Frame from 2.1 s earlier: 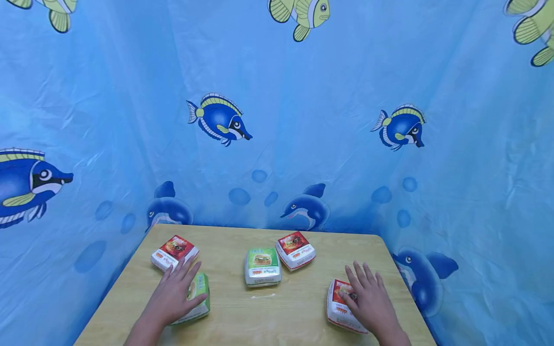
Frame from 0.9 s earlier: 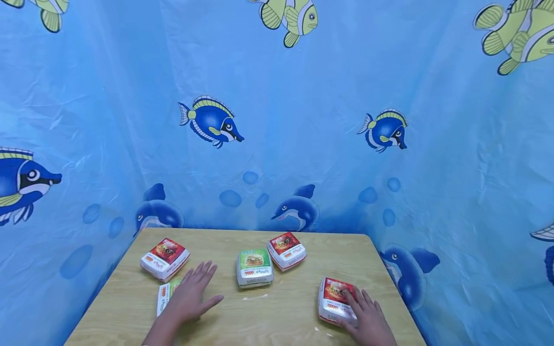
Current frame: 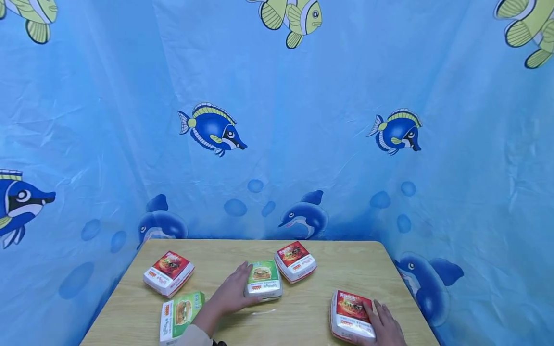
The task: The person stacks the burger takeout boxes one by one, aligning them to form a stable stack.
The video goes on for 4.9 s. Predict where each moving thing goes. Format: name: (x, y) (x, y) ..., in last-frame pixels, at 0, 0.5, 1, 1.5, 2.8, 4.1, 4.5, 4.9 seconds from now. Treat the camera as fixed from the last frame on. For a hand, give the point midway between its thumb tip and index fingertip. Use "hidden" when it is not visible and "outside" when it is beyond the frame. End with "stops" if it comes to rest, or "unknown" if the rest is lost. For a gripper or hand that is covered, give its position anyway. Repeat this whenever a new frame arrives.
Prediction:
green and white burger box: (263, 280) (263, 280) (263, 288) (265, 293) hidden (270, 294) stops
red and white burger box: (353, 317) (353, 316) (351, 316) (343, 315) (342, 316) (329, 297) (314, 289) (297, 281)
right hand: (364, 323) (358, 318) (354, 320) (348, 318) (346, 322) (335, 301) (319, 291) (302, 284)

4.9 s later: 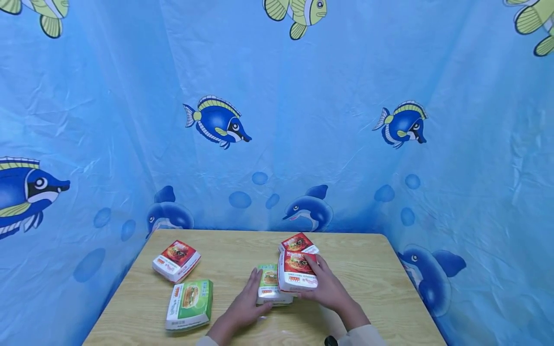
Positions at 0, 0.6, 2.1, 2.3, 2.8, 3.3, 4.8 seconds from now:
green and white burger box: (272, 285) (276, 296) (276, 299) (276, 299) stops
red and white burger box: (299, 271) (286, 273) (280, 271) stops
right hand: (304, 274) (293, 275) (292, 276) (292, 277) (291, 277) (293, 276) (315, 254)

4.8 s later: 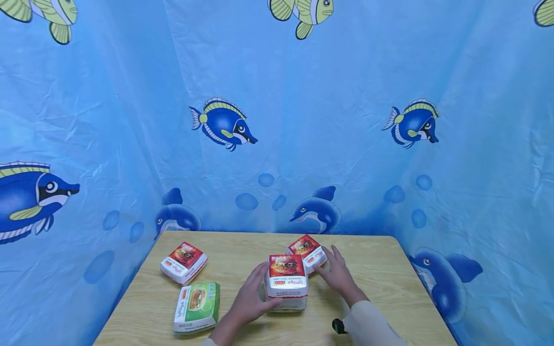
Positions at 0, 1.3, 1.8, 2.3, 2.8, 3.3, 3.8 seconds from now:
red and white burger box: (307, 253) (321, 259) (324, 263) (324, 263) (324, 263) stops
right hand: (323, 257) (328, 267) (329, 268) (329, 267) (330, 270) (331, 268) (336, 266)

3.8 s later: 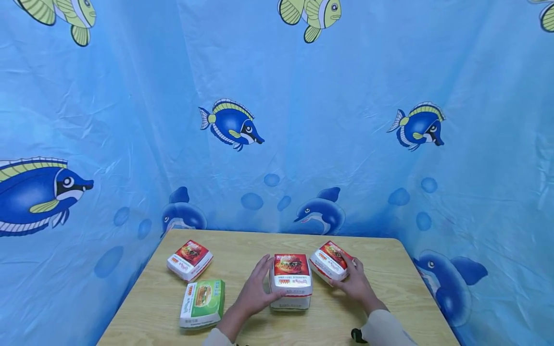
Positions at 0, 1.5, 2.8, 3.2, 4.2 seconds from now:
red and white burger box: (332, 262) (326, 242) (297, 255) (296, 257) (295, 262)
right hand: (340, 267) (336, 247) (311, 259) (310, 260) (311, 264)

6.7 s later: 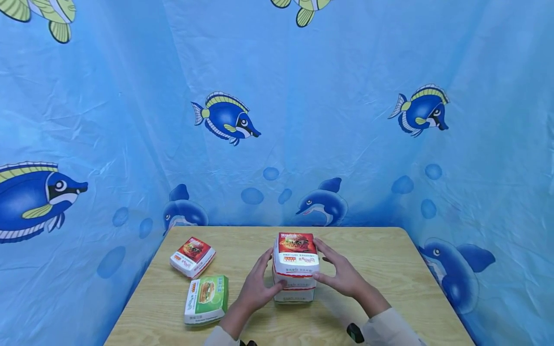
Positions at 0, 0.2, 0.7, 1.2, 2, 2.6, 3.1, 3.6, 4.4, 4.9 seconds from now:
green and white burger box: (207, 300) (207, 300) (207, 300) (207, 300) (207, 300) (207, 300) (206, 300) (209, 298) (222, 295) (220, 293)
left hand: (284, 264) (283, 264) (282, 264) (281, 264) (270, 271) (229, 274) (201, 292) (208, 307) (222, 301) (216, 291)

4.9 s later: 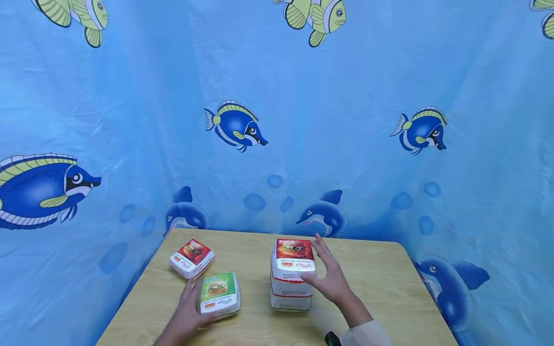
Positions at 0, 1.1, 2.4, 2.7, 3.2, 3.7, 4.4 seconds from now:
green and white burger box: (219, 295) (231, 296) (235, 280) (234, 263) (242, 239) (272, 234) (286, 237)
left hand: (215, 294) (239, 294) (230, 284) (227, 269) (234, 244) (262, 237) (277, 238)

